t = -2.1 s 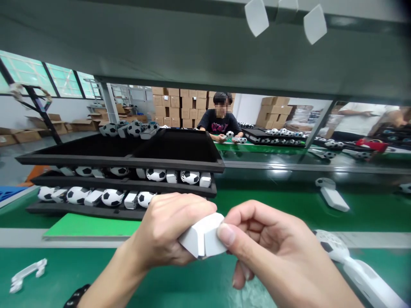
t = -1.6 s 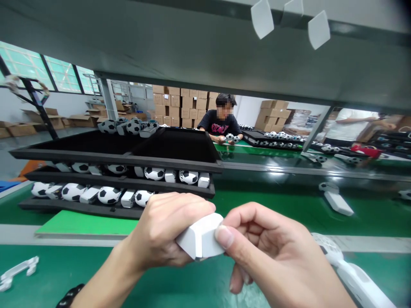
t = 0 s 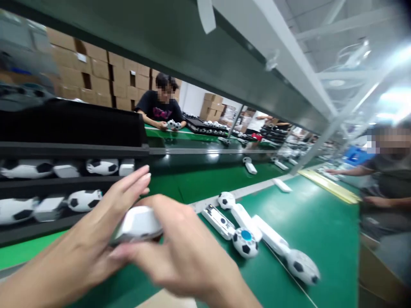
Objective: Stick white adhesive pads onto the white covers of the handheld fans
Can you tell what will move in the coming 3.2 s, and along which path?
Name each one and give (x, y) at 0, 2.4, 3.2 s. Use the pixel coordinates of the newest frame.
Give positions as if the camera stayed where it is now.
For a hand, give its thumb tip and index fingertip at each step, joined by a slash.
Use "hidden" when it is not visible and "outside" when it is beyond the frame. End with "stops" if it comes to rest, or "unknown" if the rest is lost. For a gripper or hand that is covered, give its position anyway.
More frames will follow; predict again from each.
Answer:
white soccer-ball handheld fan: (136, 225) (130, 170) (130, 170)
white soccer-ball handheld fan: (228, 229) outside hidden
white adhesive pad: hidden (53, 241) (59, 250)

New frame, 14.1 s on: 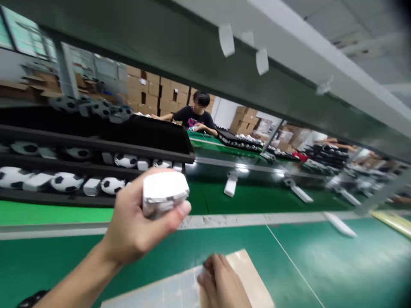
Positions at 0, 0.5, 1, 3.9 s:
white soccer-ball handheld fan: (164, 192) hidden (151, 219) (151, 234)
white adhesive pad: hidden (202, 227) (173, 223) (155, 234)
left hand: (187, 203)/(181, 187) (163, 216)/(170, 195) (166, 228)/(176, 208) (157, 230)/(181, 188)
right hand: (207, 274)/(203, 273) (195, 214)/(209, 223) (164, 217)/(190, 220) (131, 220)/(129, 210)

